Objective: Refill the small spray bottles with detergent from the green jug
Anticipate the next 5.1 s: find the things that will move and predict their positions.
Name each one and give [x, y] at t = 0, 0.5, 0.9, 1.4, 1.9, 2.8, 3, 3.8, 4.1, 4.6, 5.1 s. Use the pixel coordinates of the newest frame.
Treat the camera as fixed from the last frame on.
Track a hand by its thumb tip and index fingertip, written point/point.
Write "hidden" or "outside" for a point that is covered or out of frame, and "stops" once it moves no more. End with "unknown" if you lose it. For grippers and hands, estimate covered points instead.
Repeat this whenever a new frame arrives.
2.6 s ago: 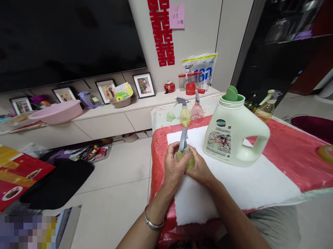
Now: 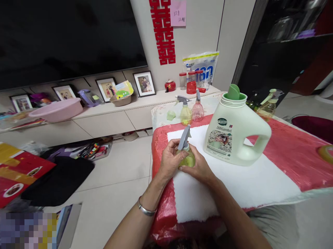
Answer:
left hand: [188, 151]/[183, 142] [186, 150]/[184, 142] [191, 151]/[184, 143] [185, 147]/[186, 141] [188, 148]/[185, 142] [186, 147]/[186, 142] [184, 147]/[183, 140] [186, 148]/[185, 142] [184, 149]/[185, 141] [193, 160]/[184, 143] [195, 160]/[185, 145]
right hand: [179, 166]/[184, 143] [180, 166]/[183, 144] [179, 165]/[183, 144] [179, 165]/[183, 146] [179, 165]/[183, 145] [179, 166]/[185, 144] [179, 166]/[184, 144] [194, 150]/[188, 142] [187, 150]/[183, 143] stops

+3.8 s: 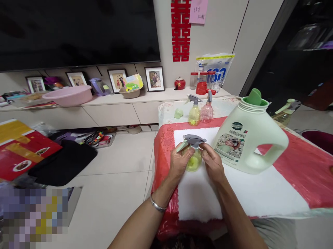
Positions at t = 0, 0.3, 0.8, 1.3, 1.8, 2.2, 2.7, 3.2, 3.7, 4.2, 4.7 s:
grey trigger spray head: [194, 141] [196, 141] [198, 138] stops
round yellow spray bottle body: [193, 160] [193, 160] [193, 155] stops
left hand: [195, 148]/[194, 141] [193, 148]/[194, 141] [200, 160]/[192, 143] [201, 160]/[193, 144] [200, 159]/[194, 140] [201, 160]/[191, 140] [201, 160]/[192, 142] [199, 158]/[192, 142] stops
right hand: [203, 151]/[196, 142] [196, 150]/[191, 142] [197, 149]/[196, 143] [196, 148]/[196, 141] stops

